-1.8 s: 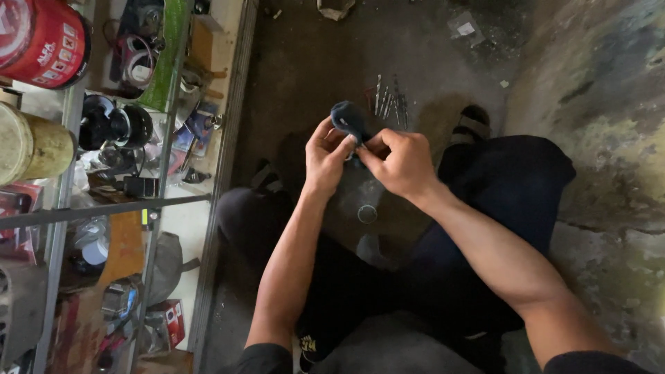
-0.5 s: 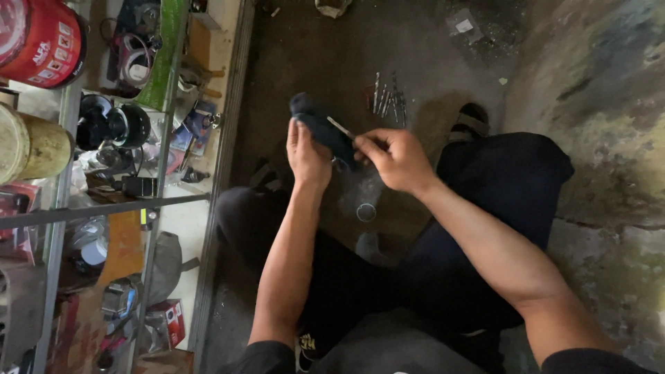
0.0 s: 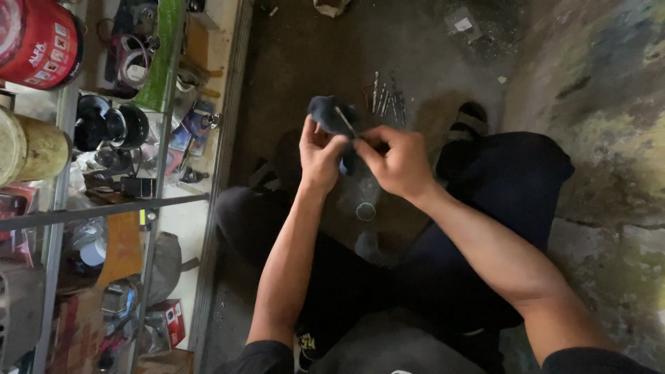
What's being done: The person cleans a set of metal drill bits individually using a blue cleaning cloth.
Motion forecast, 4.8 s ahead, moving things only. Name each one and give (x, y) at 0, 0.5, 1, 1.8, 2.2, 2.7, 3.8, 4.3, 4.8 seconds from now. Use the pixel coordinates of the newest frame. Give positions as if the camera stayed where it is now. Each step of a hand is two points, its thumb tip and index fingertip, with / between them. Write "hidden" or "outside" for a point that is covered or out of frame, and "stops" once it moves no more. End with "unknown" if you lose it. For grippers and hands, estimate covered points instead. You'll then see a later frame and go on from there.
blue cleaning cloth: (330, 117) (339, 127) (341, 121) (340, 117) (334, 115) (336, 114) (340, 127) (348, 134) (336, 124)
metal drill bit: (347, 123) (350, 139) (352, 145) (359, 137) (351, 137) (358, 134) (359, 126) (362, 130) (353, 127)
left hand: (340, 135)/(322, 108) (336, 124)/(340, 118) (349, 136)/(339, 115) (349, 132)/(341, 115) (342, 126)/(338, 114) (348, 127)/(343, 118) (333, 134)/(339, 118) (339, 134)/(345, 122) (332, 127)/(333, 112)
right hand: (358, 141)/(362, 139) (355, 152)/(361, 150) (355, 151)/(364, 147) (362, 146)/(371, 140) (355, 146)/(363, 140) (359, 142)/(369, 136) (376, 137)/(376, 128) (374, 141)/(376, 131) (367, 139)/(364, 138)

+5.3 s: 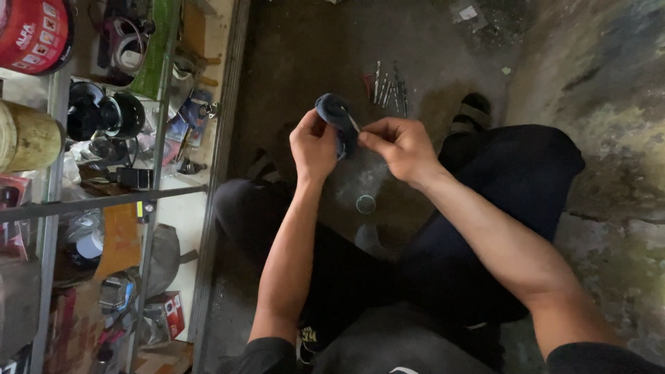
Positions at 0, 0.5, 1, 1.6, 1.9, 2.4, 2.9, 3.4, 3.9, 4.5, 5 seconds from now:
blue cleaning cloth: (336, 118) (332, 112) (358, 142) (363, 131) (378, 149) (368, 160) (375, 157) (367, 138) (373, 153) (371, 129) (379, 160)
metal drill bit: (354, 125) (362, 100) (349, 110) (353, 112) (374, 122) (372, 130) (372, 126) (378, 120) (382, 117) (384, 109) (387, 111)
left hand: (331, 117)/(331, 107) (323, 116)/(319, 99) (348, 126)/(350, 112) (353, 122)/(358, 112) (372, 132)/(376, 127) (366, 137)/(376, 132) (363, 133)/(370, 131) (371, 135)/(370, 127) (367, 133)/(367, 124) (369, 126)/(365, 115) (373, 127)/(369, 120)
right hand: (365, 137)/(362, 134) (372, 122)/(366, 118) (363, 127)/(359, 122) (378, 123)/(379, 113) (383, 123)/(377, 115) (377, 140)/(377, 130) (375, 132)/(379, 125) (378, 117)/(386, 114) (375, 126)/(380, 121) (391, 104)/(387, 104) (391, 101)/(395, 110)

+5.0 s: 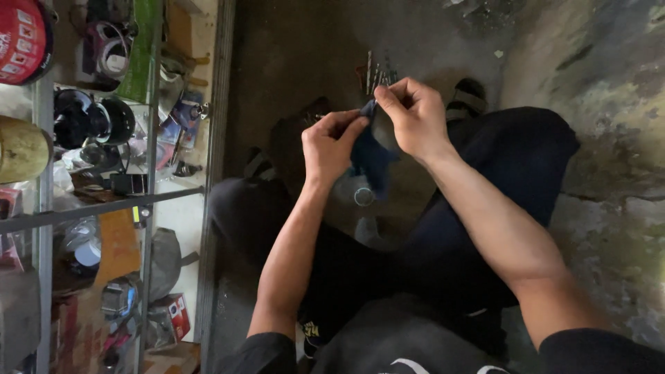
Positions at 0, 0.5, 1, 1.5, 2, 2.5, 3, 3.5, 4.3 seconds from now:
blue cleaning cloth: (370, 152) (362, 128) (366, 154) (361, 144) (366, 137) (369, 150) (348, 116) (343, 119) (339, 131)
metal drill bit: (375, 102) (372, 105) (375, 110) (386, 101) (377, 113) (381, 110) (354, 101) (348, 103) (342, 116)
left hand: (363, 118)/(359, 111) (361, 121)/(363, 116) (373, 133)/(363, 131) (345, 116)/(352, 113) (367, 127)/(370, 122) (354, 121)/(363, 117) (327, 110)/(332, 102) (325, 115)/(329, 102) (324, 109)/(323, 99)
right hand: (378, 90)/(384, 100) (376, 91)/(380, 99) (373, 102)/(386, 103) (400, 74)/(401, 89) (377, 95)/(384, 105) (383, 84)/(388, 98) (376, 98)/(378, 104) (364, 108)/(367, 117) (355, 128)/(359, 134)

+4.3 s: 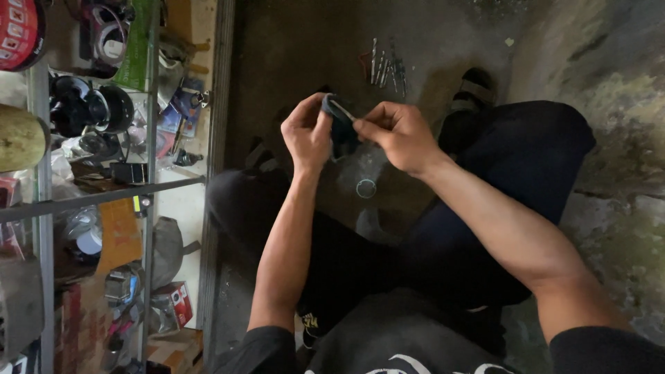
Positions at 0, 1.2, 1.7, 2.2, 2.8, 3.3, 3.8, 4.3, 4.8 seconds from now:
blue cleaning cloth: (341, 127) (338, 125) (343, 129) (335, 128) (352, 132) (360, 129) (360, 138) (350, 134) (330, 122)
metal drill bit: (344, 111) (342, 112) (353, 120) (343, 117) (369, 122) (370, 115) (364, 115) (361, 112) (360, 96)
left hand: (326, 104)/(325, 94) (309, 104)/(313, 92) (320, 113)/(326, 110) (318, 110)/(326, 106) (356, 135)/(357, 120) (352, 127)/(354, 116) (355, 128)/(351, 117) (346, 119)/(344, 112) (299, 106)/(303, 98)
right hand: (357, 124)/(361, 129) (356, 125)/(358, 127) (362, 124)/(360, 114) (355, 124)/(353, 115) (377, 123)/(372, 115) (371, 125)/(370, 115) (370, 117)/(369, 117) (369, 112)/(369, 111) (375, 102)/(381, 95)

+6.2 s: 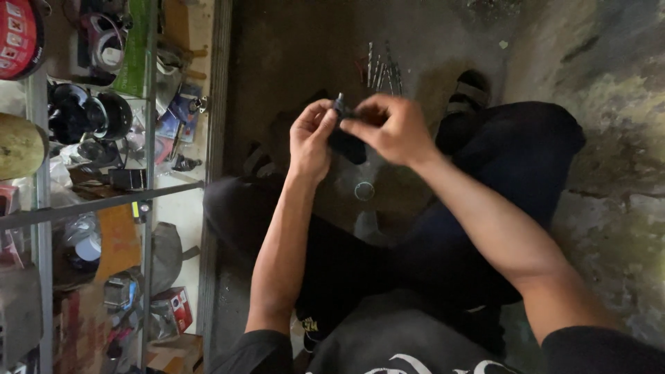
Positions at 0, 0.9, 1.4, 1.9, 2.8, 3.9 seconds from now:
blue cleaning cloth: (346, 135) (348, 133) (342, 121) (349, 131) (336, 133) (338, 131)
metal drill bit: (342, 104) (361, 98) (358, 105) (355, 107) (356, 121) (349, 120)
left hand: (334, 114)/(336, 107) (318, 107)/(324, 102) (314, 112)/(323, 105) (336, 119)/(333, 110) (335, 121)/(330, 110) (332, 113)/(330, 106)
right hand: (348, 126)/(357, 120) (387, 83)/(383, 89) (376, 96)/(375, 99) (370, 112)/(365, 110) (365, 121)/(369, 127) (360, 125)/(361, 110)

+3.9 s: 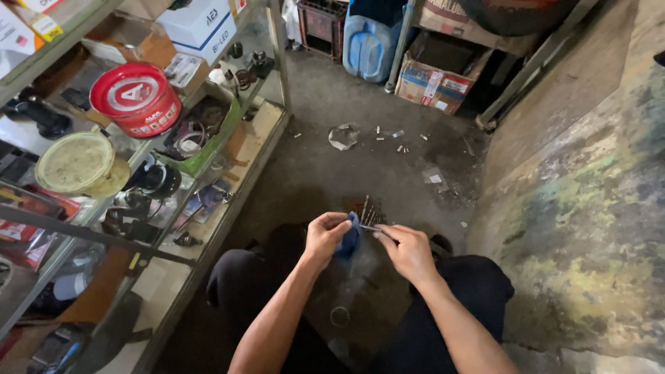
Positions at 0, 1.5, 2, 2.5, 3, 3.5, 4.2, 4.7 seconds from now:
blue cleaning cloth: (349, 238) (353, 248) (361, 258) (366, 258) (361, 269) (361, 265) (357, 261) (355, 266)
metal drill bit: (369, 229) (377, 232) (378, 238) (380, 239) (375, 240) stops
left hand: (349, 223)/(348, 218) (353, 233)/(351, 227) (364, 247)/(364, 241) (371, 250)/(372, 240) (367, 247)/(370, 241) (364, 243)/(368, 242) (363, 244)/(366, 246) (357, 236)/(361, 239)
right hand: (376, 234)/(378, 225) (387, 241)/(385, 230) (384, 240)/(385, 234) (382, 243)/(381, 236) (379, 244)/(380, 237) stops

